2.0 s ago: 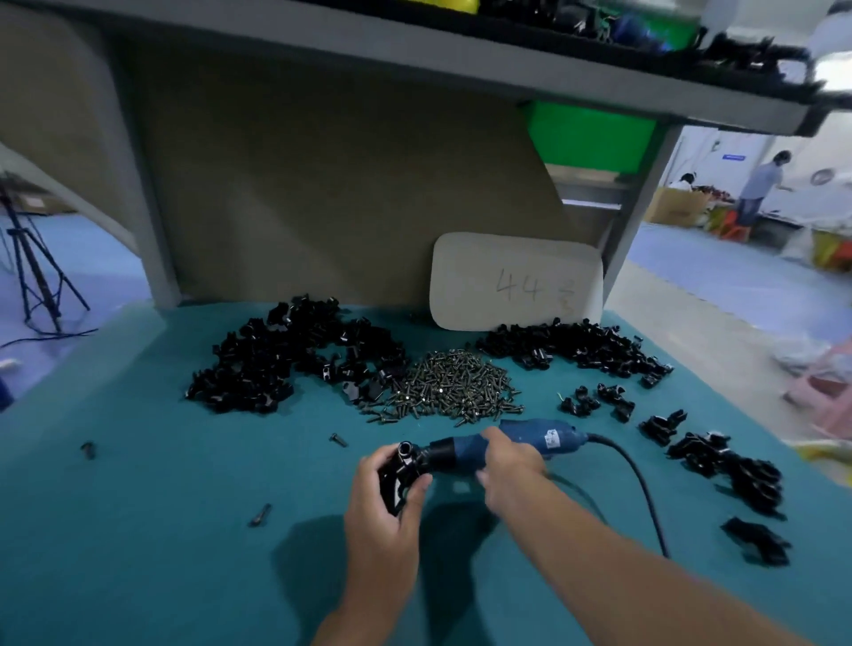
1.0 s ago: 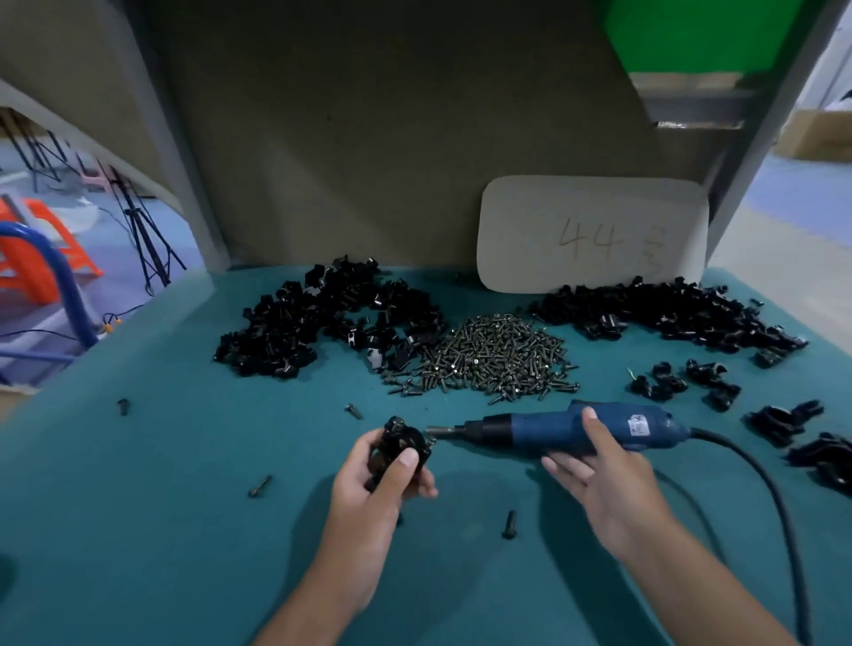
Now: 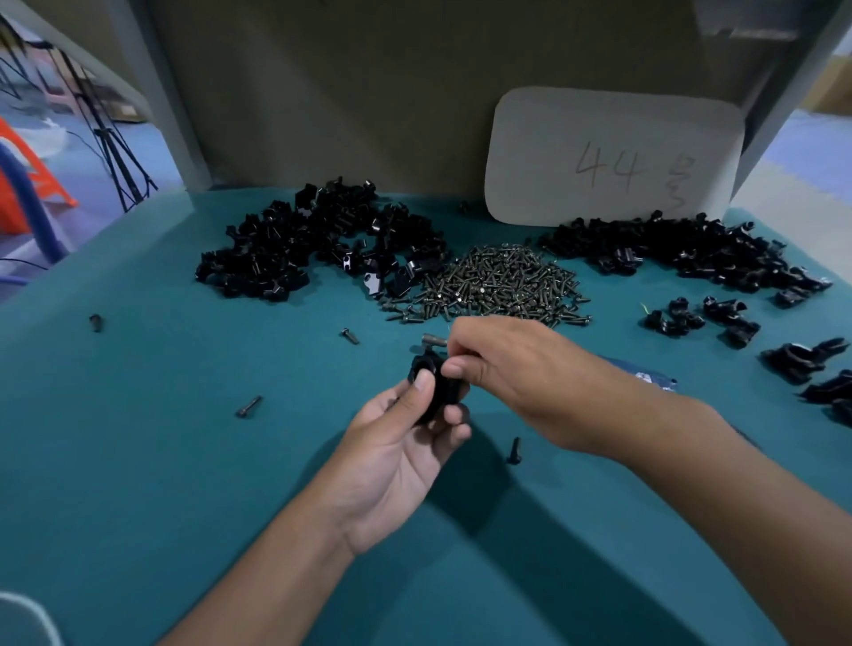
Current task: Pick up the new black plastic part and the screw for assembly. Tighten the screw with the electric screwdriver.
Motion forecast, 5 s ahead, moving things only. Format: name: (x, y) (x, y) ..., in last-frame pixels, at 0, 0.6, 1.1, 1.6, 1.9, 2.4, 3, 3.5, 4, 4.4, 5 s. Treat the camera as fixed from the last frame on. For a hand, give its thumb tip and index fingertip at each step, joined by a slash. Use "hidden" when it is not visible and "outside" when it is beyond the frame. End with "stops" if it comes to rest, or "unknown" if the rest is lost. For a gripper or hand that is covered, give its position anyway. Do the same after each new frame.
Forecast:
blue electric screwdriver: (610, 369) (610, 369) (610, 369) (610, 369) (610, 369) (610, 369) (563, 361) (596, 332) (670, 319) (663, 351) (644, 354)
black plastic clamp assembly with screws: (434, 384) (450, 403) (447, 407) (442, 404) (449, 410) (445, 409) (414, 391) (397, 382) (418, 386) (428, 398) (440, 403)
left hand: (433, 376)/(459, 369) (469, 414)/(461, 394) (476, 423)/(448, 385) (464, 402)/(455, 384) (475, 416)/(462, 391) (468, 416)/(461, 390) (430, 390)/(418, 366) (411, 363)/(405, 362) (432, 393)/(428, 375) (449, 407)/(444, 389) (462, 403)/(460, 387)
right hand: (441, 352)/(468, 371) (457, 363)/(461, 367) (467, 383)/(474, 388) (475, 393)/(483, 404) (481, 407)/(487, 419) (468, 392)/(487, 435) (550, 338)/(543, 363) (568, 313)/(580, 329) (657, 284)/(675, 261) (681, 299)/(687, 295) (659, 305)/(657, 310)

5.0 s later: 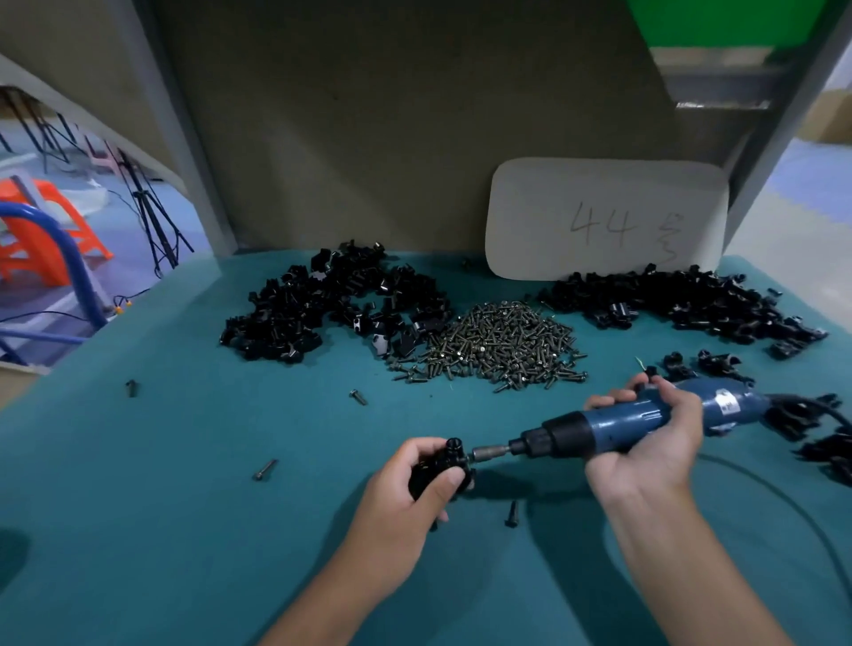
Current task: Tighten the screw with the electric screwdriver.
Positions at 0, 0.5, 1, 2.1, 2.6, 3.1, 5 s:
blue electric screwdriver: (628, 422) (643, 428) (652, 426) (646, 424) (651, 417) (635, 427) (681, 410)
black plastic clamp assembly with screws: (439, 470) (448, 478) (449, 487) (449, 506) (450, 511) (454, 512) (459, 521)
left hand: (459, 472)/(458, 453) (462, 473)/(466, 464) (481, 501)/(464, 487) (480, 529)/(464, 500) (484, 534)/(468, 506) (482, 537)/(469, 507) (485, 531)/(481, 500)
right hand: (641, 373)/(641, 377) (653, 380)/(657, 382) (659, 382)/(664, 381) (666, 375)/(665, 369) (594, 168)/(592, 164) (660, 379)/(661, 380) (577, 147)/(567, 120)

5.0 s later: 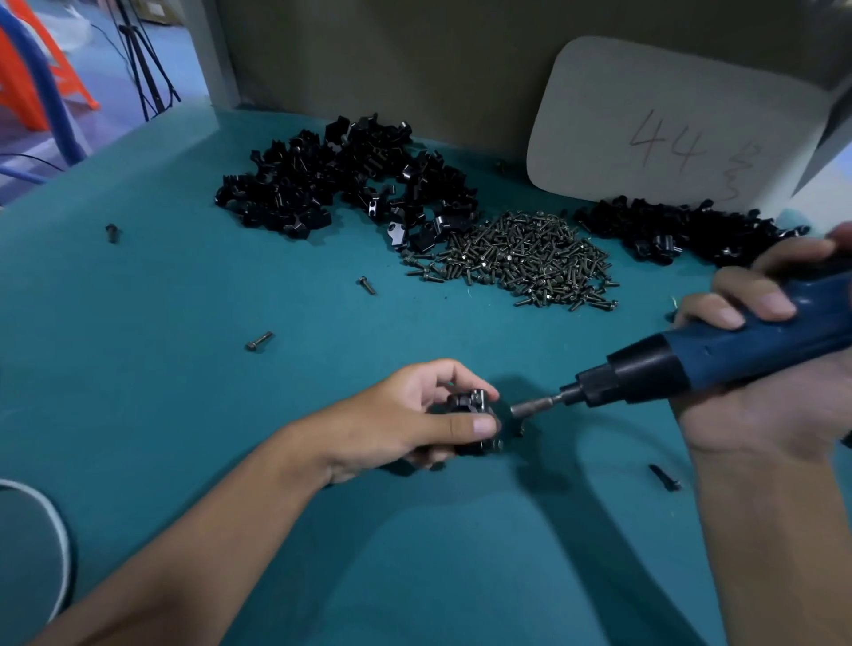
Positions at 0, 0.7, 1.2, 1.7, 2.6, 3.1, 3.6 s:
blue electric screwdriver: (739, 345) (727, 351) (724, 351) (715, 353) (703, 353) (700, 348) (697, 345)
black plastic clamp assembly with screws: (469, 421) (465, 386) (468, 385) (469, 398) (468, 397) (466, 414) (432, 361)
left hand: (497, 434)/(494, 404) (475, 372)/(500, 367) (471, 367)/(500, 366) (481, 376)/(504, 376) (477, 375)/(501, 378) (486, 390)/(514, 405) (433, 347)/(459, 330)
right hand: outside (793, 291)/(806, 279) (793, 296)/(798, 287) (778, 291)/(783, 286) (763, 295)/(769, 292) unknown

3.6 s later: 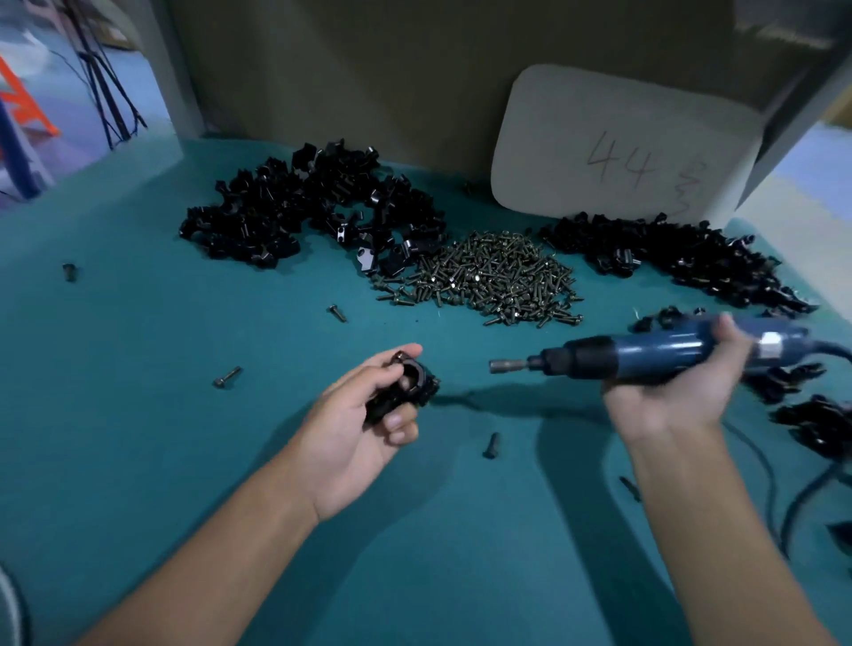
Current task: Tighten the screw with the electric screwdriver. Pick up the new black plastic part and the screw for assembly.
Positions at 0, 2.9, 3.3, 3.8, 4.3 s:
blue electric screwdriver: (659, 354) (571, 364) stops
black plastic bracket body: hidden (357, 249) (375, 366) stops
left hand: (403, 374)/(429, 355) (319, 310)/(338, 345) (357, 343)/(382, 335) (366, 353)/(386, 330) (365, 351)/(383, 366)
right hand: (726, 296)/(702, 306) (350, 235)/(361, 240) (387, 350)/(385, 321) (647, 293)/(663, 288) (610, 272)/(612, 264)

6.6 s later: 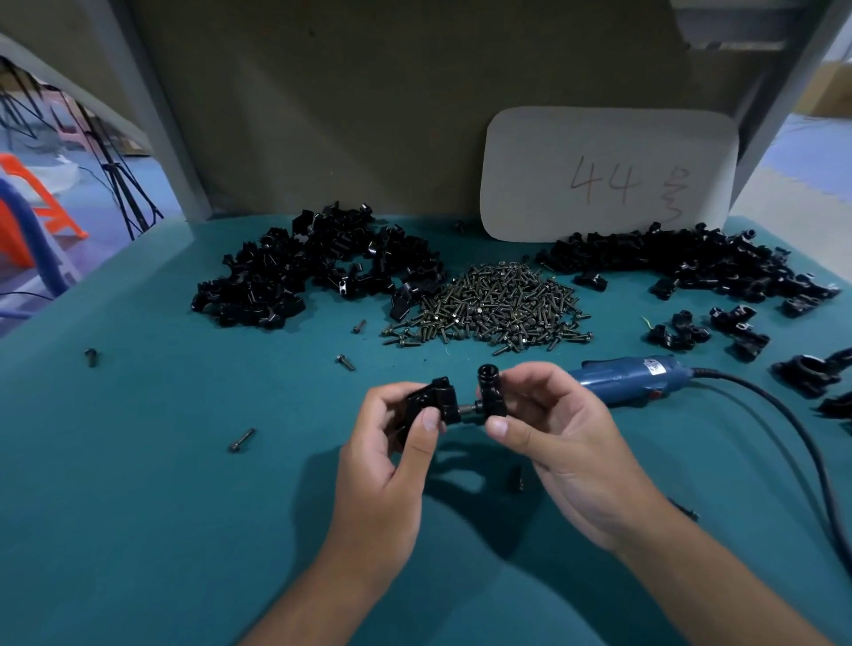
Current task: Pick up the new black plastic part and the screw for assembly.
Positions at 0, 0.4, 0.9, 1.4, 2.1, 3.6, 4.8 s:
black plastic bracket body: (426, 409) (426, 412) (431, 428) (430, 436) (415, 426) (430, 436) (438, 441)
black plastic clamp cap: (490, 393) (488, 401) (474, 414) (471, 421) (448, 406) (466, 414) (476, 420)
metal screw: hidden hidden hidden hidden (525, 303) (474, 422) (486, 427)
left hand: (432, 413)/(432, 392) (454, 421)/(435, 381) (455, 429)/(449, 401) (470, 430)/(467, 403) (443, 417)/(442, 394) (465, 429)/(462, 406) (480, 442)/(468, 409)
right hand: (494, 429)/(503, 377) (483, 430)/(486, 376) (469, 444)/(470, 389) (463, 456)/(471, 402) (518, 311)/(519, 306) (479, 435)/(489, 421) (496, 417)/(493, 434)

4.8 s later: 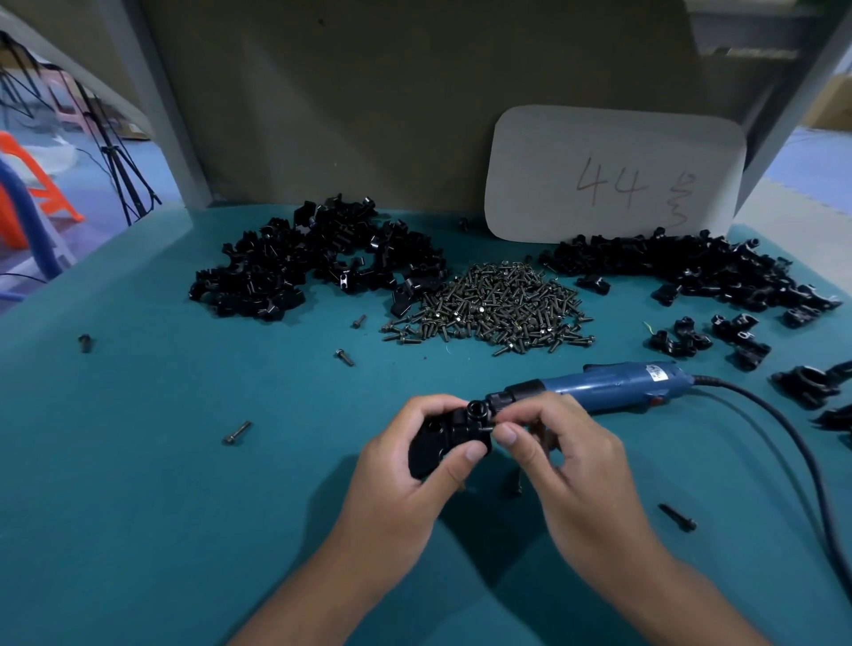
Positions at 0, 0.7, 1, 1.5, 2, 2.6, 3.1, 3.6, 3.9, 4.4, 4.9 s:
black plastic bracket body: (439, 441) (450, 452) (454, 455) (452, 455) (423, 427) (404, 401) (417, 416) (428, 424) (429, 426) (433, 428) (439, 440)
black plastic clamp cap: (478, 421) (490, 434) (494, 438) (494, 443) (458, 405) (427, 378) (450, 394) (463, 404) (467, 406) (470, 409) (480, 417)
metal screw: hidden hidden hidden hidden hidden (498, 320) (489, 406) (480, 417) (489, 419) (492, 423) hidden
left hand: (482, 443)/(470, 409) (490, 453)/(482, 420) (494, 459)/(486, 423) (508, 476)/(487, 424) (479, 431)/(454, 397) (436, 414)/(437, 381) (466, 427)/(460, 392) (471, 440)/(463, 398) (470, 443)/(466, 404) (475, 447)/(467, 404) (492, 459)/(481, 416)
right hand: (499, 419)/(495, 435) (506, 424)/(517, 469) (508, 432)/(524, 474) (507, 437)/(527, 481) (500, 333)/(512, 366) (497, 322)/(498, 325) (505, 409)/(506, 406) (497, 425)/(493, 418) (492, 423)/(496, 414) (493, 422)/(498, 437) (504, 438)/(525, 466)

